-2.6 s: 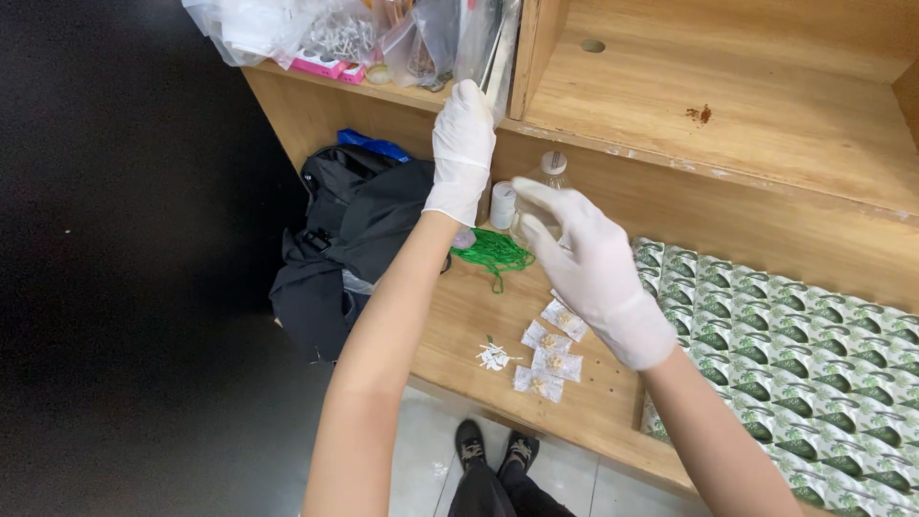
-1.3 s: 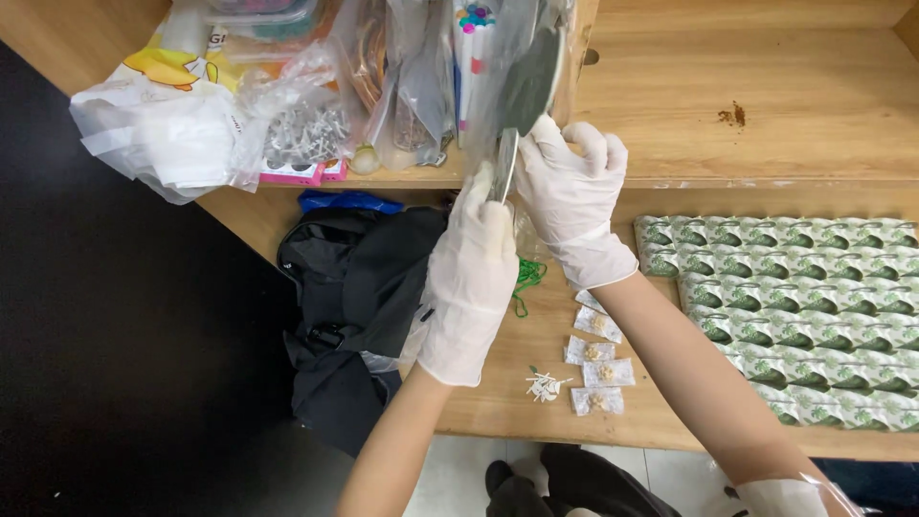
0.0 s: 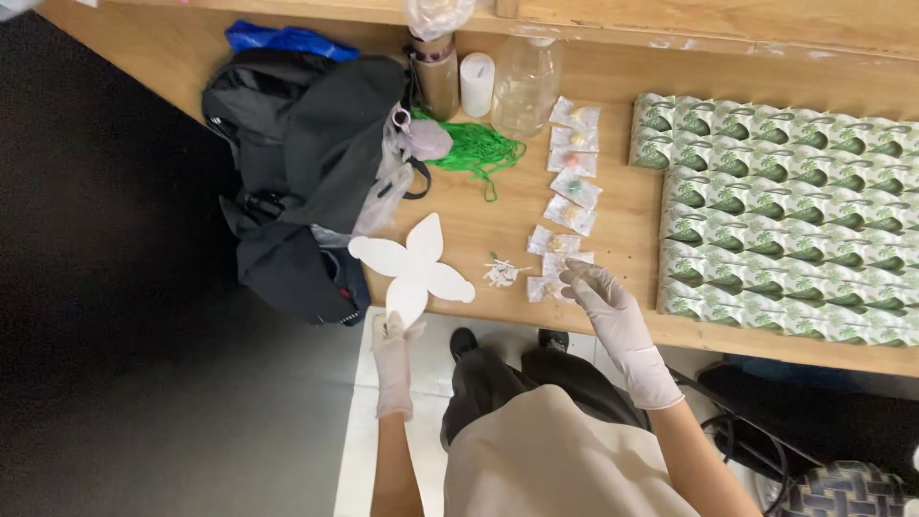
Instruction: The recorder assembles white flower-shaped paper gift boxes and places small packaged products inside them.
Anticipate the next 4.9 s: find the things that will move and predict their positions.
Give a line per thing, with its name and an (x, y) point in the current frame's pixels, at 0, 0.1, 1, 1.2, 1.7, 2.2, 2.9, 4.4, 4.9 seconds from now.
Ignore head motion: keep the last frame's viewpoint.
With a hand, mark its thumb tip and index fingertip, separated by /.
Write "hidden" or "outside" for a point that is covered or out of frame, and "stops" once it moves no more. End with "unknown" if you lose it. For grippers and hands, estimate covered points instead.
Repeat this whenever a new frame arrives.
white flower-shaped paper box template: (414, 267) (400, 261) (397, 267) (401, 264) (398, 278) (554, 315) (705, 441) outside outside
left hand: (395, 316)/(401, 314) (387, 312)/(390, 312) (427, 316)/(409, 322) (426, 312)/(413, 323) (403, 329)/(403, 322) (575, 413)/(564, 415) outside (750, 495)/(754, 467) (670, 457)/(664, 432)
right hand: (575, 280)/(569, 264) (587, 284)/(578, 271) (616, 302)/(603, 299) (610, 309)/(597, 305) (599, 317)/(584, 313) (658, 295)/(644, 288) (758, 398)/(745, 382) (754, 452)/(763, 427) (699, 463)/(691, 434)

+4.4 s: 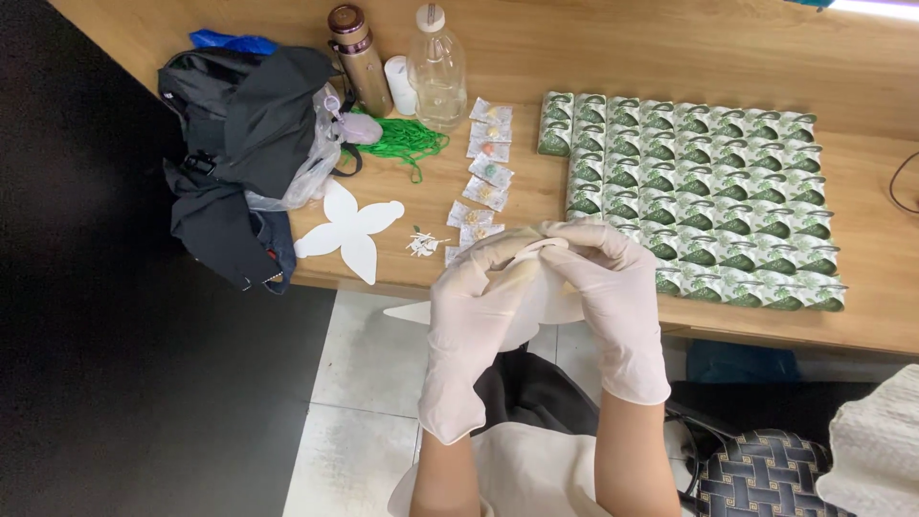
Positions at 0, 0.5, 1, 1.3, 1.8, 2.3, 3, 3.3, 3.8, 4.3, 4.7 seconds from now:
white flower-shaped paper box template: (526, 309) (520, 335) (561, 316) (578, 297) (573, 274) (520, 266) (533, 294) (537, 307) (543, 307) (532, 321) (522, 329)
left hand: (533, 268)/(531, 241) (492, 270)/(496, 261) (393, 242)/(387, 236) (413, 245)/(406, 243) (400, 247)/(394, 251) (475, 224)/(471, 196) (532, 262)/(532, 218) (533, 260)/(532, 221) (528, 259)/(531, 237) (490, 260)/(501, 250) (467, 266)/(461, 253)
right hand: (550, 253)/(554, 230) (518, 277)/(512, 255) (575, 260)/(572, 239) (603, 242)/(608, 218) (630, 212)/(635, 192) (607, 230)/(613, 213) (548, 244)/(560, 232) (548, 237)/(563, 235) (551, 248)/(556, 233) (527, 272)/(523, 241) (504, 295)/(494, 268)

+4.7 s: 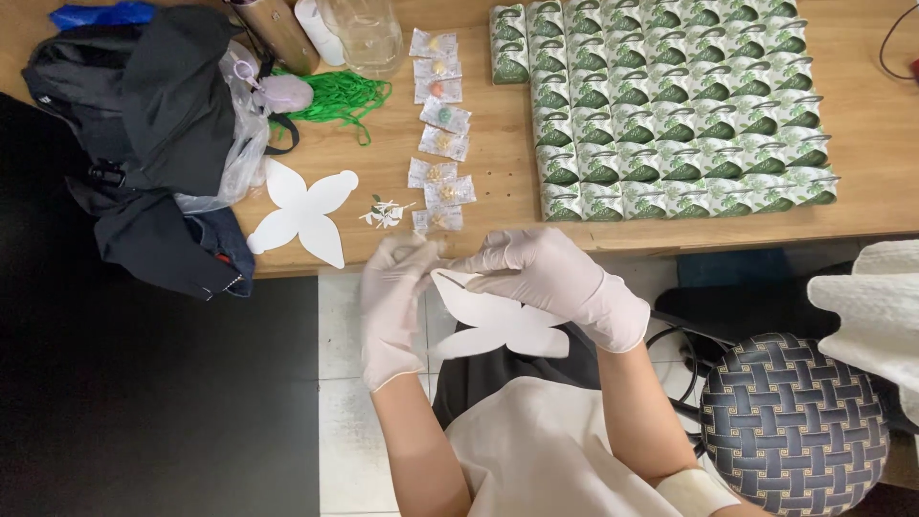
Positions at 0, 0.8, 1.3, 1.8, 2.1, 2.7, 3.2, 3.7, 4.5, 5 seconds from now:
white flower-shaped paper box template: (503, 325) (554, 247) (507, 248) (523, 285) (525, 288) (524, 309) (529, 298) (531, 269) (524, 261) (530, 273)
left hand: (433, 254)/(425, 239) (366, 211)/(365, 215) (438, 200)/(433, 176) (514, 236)/(510, 192) (514, 234)/(516, 199) (484, 220)/(491, 219) (383, 212)/(376, 209) (372, 225)/(368, 221) (501, 218)/(496, 181) (518, 229)/(517, 193)
right hand: (477, 289)/(461, 261) (586, 190)/(594, 166) (593, 201)/(605, 167) (527, 219)/(531, 195) (530, 219)/(533, 201) (520, 244)/(524, 221) (519, 238)/(525, 217) (547, 208)/(555, 192) (559, 200)/(576, 151) (540, 213)/(544, 194)

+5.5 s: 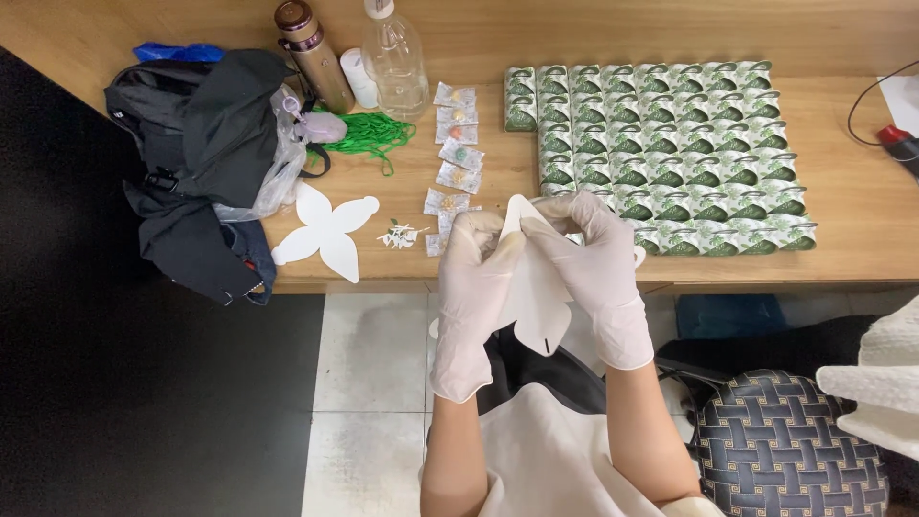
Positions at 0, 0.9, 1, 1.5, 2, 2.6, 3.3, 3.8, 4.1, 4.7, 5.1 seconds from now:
white flower-shaped paper box template: (531, 287) (567, 344) (583, 320) (539, 259) (513, 244) (481, 188) (461, 200) (513, 162) (500, 169) (497, 187) (494, 236)
left hand: (517, 235)/(507, 225) (467, 261)/(461, 251) (418, 253)/(411, 244) (384, 238)/(370, 236) (488, 255)/(490, 233) (454, 208)/(466, 187) (422, 200)/(457, 180) (408, 215)/(450, 166) (402, 191)/(431, 169) (417, 200)/(436, 181) (479, 239)/(473, 206)
right hand: (528, 225)/(534, 212) (514, 266)/(512, 259) (547, 236)/(547, 235) (585, 189)/(583, 196) (570, 189)/(568, 183) (526, 235)/(509, 198) (520, 207)/(510, 181) (580, 165)/(569, 152) (584, 164)/(563, 154) (560, 180)/(539, 172) (568, 191)/(557, 184)

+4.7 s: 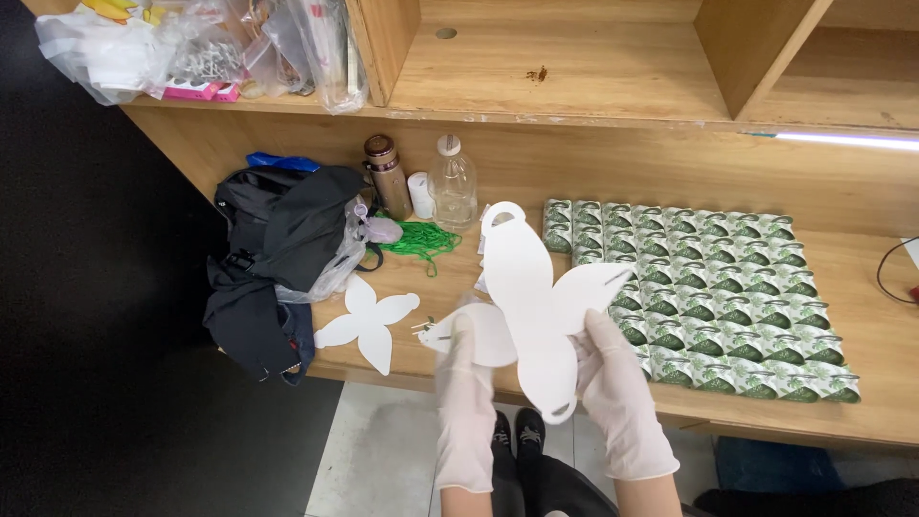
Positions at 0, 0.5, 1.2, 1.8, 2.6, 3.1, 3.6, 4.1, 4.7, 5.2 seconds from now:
white flower-shaped paper box template: (533, 319) (528, 362) (497, 309) (508, 349) (524, 330) (529, 404) (524, 415) (513, 401) (511, 314) (539, 394)
left hand: (463, 322)/(480, 308) (515, 363)/(511, 333) (505, 333)/(467, 289) (453, 343)/(482, 332) (450, 344)/(383, 325) (541, 351)/(522, 312) (534, 362)/(526, 363) (487, 335)/(489, 335) (430, 345)/(420, 332) (543, 336)/(528, 313)
right hand: (589, 318)/(571, 310) (596, 329)/(587, 321) (518, 350)/(530, 306) (564, 335)/(539, 321) (603, 327)/(617, 294) (555, 355)/(554, 325) (544, 371)/(535, 338) (588, 324)/(579, 284) (567, 323)/(576, 299) (563, 343)/(560, 312)

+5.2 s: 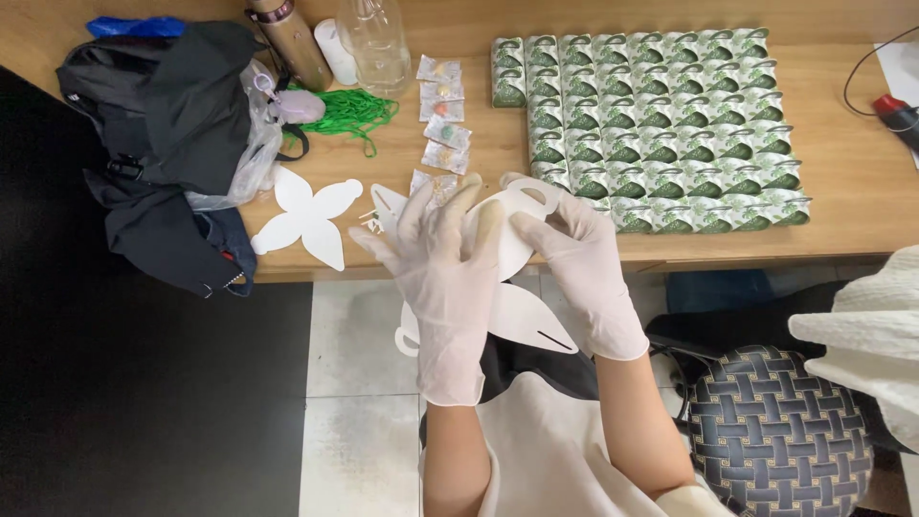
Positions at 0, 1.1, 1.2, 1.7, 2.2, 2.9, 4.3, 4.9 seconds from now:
white flower-shaped paper box template: (495, 280) (492, 195) (496, 199) (496, 222) (475, 223) (480, 291) (460, 252) (459, 249)
small clear packet with a beige product: hidden hidden hidden hidden hidden (429, 230) (464, 241) (460, 244)
left hand: (497, 214)/(476, 188) (401, 217)/(417, 215) (380, 215)/(396, 217) (372, 219)/(403, 229) (398, 225)/(390, 242) (439, 287)/(446, 296) (467, 249)/(454, 252) (471, 250)/(456, 240)
right hand: (520, 218)/(516, 179) (598, 163)/(590, 152) (611, 157)/(593, 158) (565, 174)/(534, 175) (570, 176)/(556, 185) (519, 257)/(520, 254) (472, 207)/(474, 208) (477, 240)/(492, 218)

